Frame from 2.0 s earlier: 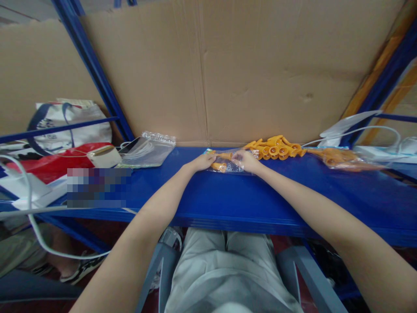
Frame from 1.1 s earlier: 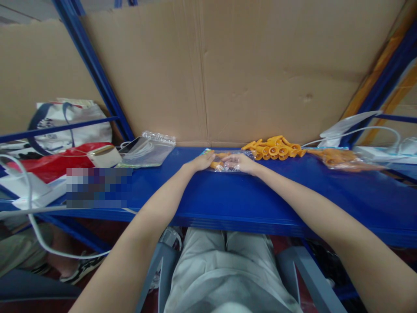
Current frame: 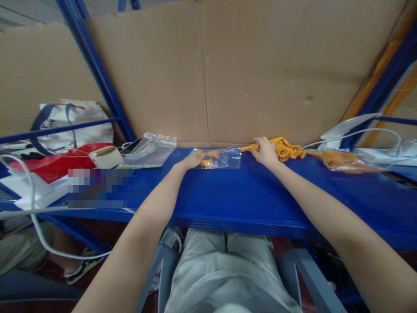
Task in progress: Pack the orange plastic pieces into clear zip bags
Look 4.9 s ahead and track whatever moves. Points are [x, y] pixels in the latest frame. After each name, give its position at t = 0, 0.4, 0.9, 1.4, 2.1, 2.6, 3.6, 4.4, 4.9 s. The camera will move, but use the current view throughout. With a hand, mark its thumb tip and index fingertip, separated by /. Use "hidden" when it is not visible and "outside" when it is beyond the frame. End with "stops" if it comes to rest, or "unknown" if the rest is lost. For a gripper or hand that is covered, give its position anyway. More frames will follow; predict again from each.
orange plastic horn-shaped piece: [251, 150] [248, 147] [235, 159] [238, 161] [235, 161] [239, 156] [227, 156] [220, 154] [220, 157]
left hand: [204, 153]/[204, 152] [203, 154]/[204, 152] [204, 154]/[205, 153] [204, 154]/[204, 152] [208, 157]/[209, 154] [213, 153]/[214, 156] unknown
right hand: [253, 147]/[251, 140] [245, 142]/[248, 131] [239, 163]/[235, 159] [247, 163]/[247, 165] [245, 164]/[244, 164] [247, 159]/[246, 156] [235, 156]/[237, 149] [228, 153]/[228, 152] [228, 156]/[228, 156]

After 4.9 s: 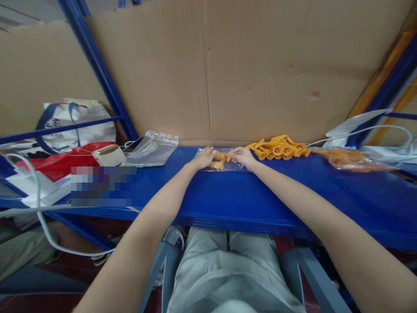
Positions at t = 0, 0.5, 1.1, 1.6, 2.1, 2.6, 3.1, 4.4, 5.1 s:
clear zip bag with colorful header: [221, 160] [219, 160] [219, 160] [219, 159] [220, 156] [214, 155] [213, 155] [219, 157] [223, 161]
orange plastic horn-shaped piece: [222, 156] [219, 156] [219, 154] [218, 154] [218, 153] [212, 152] [212, 152] [217, 154] [224, 156]
orange plastic horn-shaped piece: hidden [253, 147] [253, 147] [253, 147] [250, 147] [250, 150] [248, 155] [252, 149] [247, 156]
right hand: [230, 154]/[230, 154] [220, 163]/[218, 164] [218, 165]/[217, 162] [219, 163]/[218, 160] [248, 145]/[244, 147] [254, 154]/[252, 153] [255, 157]/[252, 152] [247, 152]/[244, 146] [241, 164]/[235, 159]

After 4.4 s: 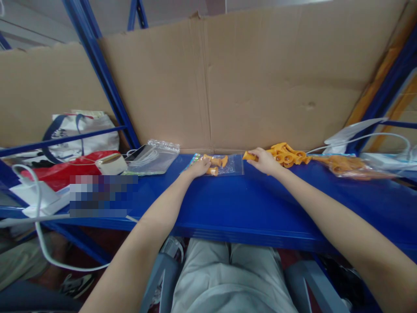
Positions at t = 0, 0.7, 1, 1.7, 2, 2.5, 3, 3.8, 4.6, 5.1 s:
clear zip bag with colorful header: [220, 165] [224, 169] [224, 168] [228, 167] [226, 168] [226, 168] [226, 167] [226, 164] stops
orange plastic horn-shaped piece: [252, 157] [248, 164] [242, 170] [239, 167] [234, 169] [231, 169] [231, 168] [230, 165] [224, 163] [222, 162]
left hand: [209, 162]/[211, 160] [218, 164]/[221, 162] [212, 160]/[214, 158] [214, 160]/[217, 159] [216, 160]/[219, 160] [216, 164]/[218, 159] [216, 163]/[216, 159] [212, 159]/[213, 155] stops
right hand: [247, 160]/[245, 154] [242, 172]/[236, 167] [246, 173]/[237, 172] [241, 169]/[237, 165] [236, 172]/[233, 167] [239, 171]/[234, 172] [237, 170]/[233, 170] [239, 162]/[237, 161] [238, 168]/[229, 166] [262, 156]/[259, 155]

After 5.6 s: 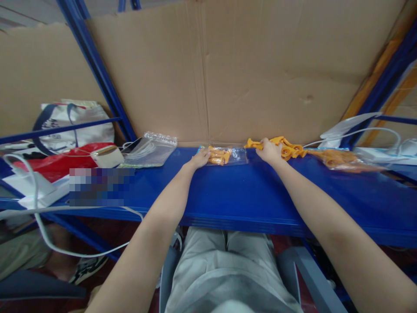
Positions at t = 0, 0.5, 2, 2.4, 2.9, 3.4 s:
orange plastic horn-shaped piece: [257, 145] [260, 145] [239, 156] [236, 155] [233, 156] [234, 157]
right hand: [257, 148]/[260, 145] [258, 142]/[261, 137] [239, 157]/[234, 152] [240, 158]/[236, 155] [239, 156]/[235, 152] [244, 152]/[241, 148]

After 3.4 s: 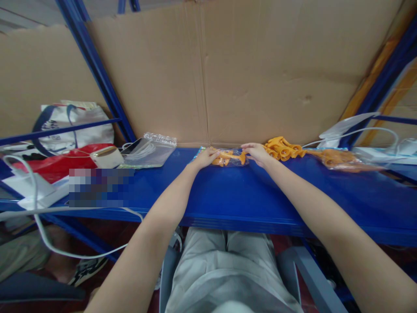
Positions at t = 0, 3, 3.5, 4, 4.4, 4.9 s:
clear zip bag with colorful header: [224, 156] [224, 158] [223, 159] [223, 161] [222, 160] [216, 165]
right hand: [243, 152]/[240, 148] [233, 156]/[234, 157] [232, 158]/[233, 157] unknown

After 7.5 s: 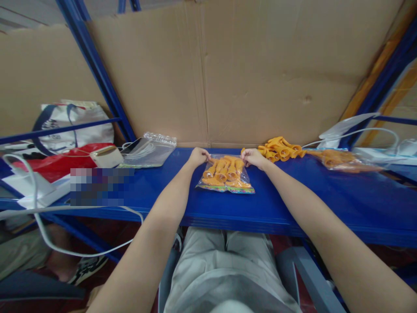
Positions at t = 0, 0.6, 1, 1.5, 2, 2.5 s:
left hand: [205, 159]/[211, 159] [206, 159]/[209, 163] [208, 155]/[211, 158] [212, 151]/[216, 153] [216, 149]/[221, 153] [212, 150]/[218, 154]
right hand: [242, 161]/[242, 158] [242, 158]/[238, 163] [231, 159]/[241, 162] [230, 152]/[234, 156] [226, 156]/[228, 160] [227, 155]/[229, 158]

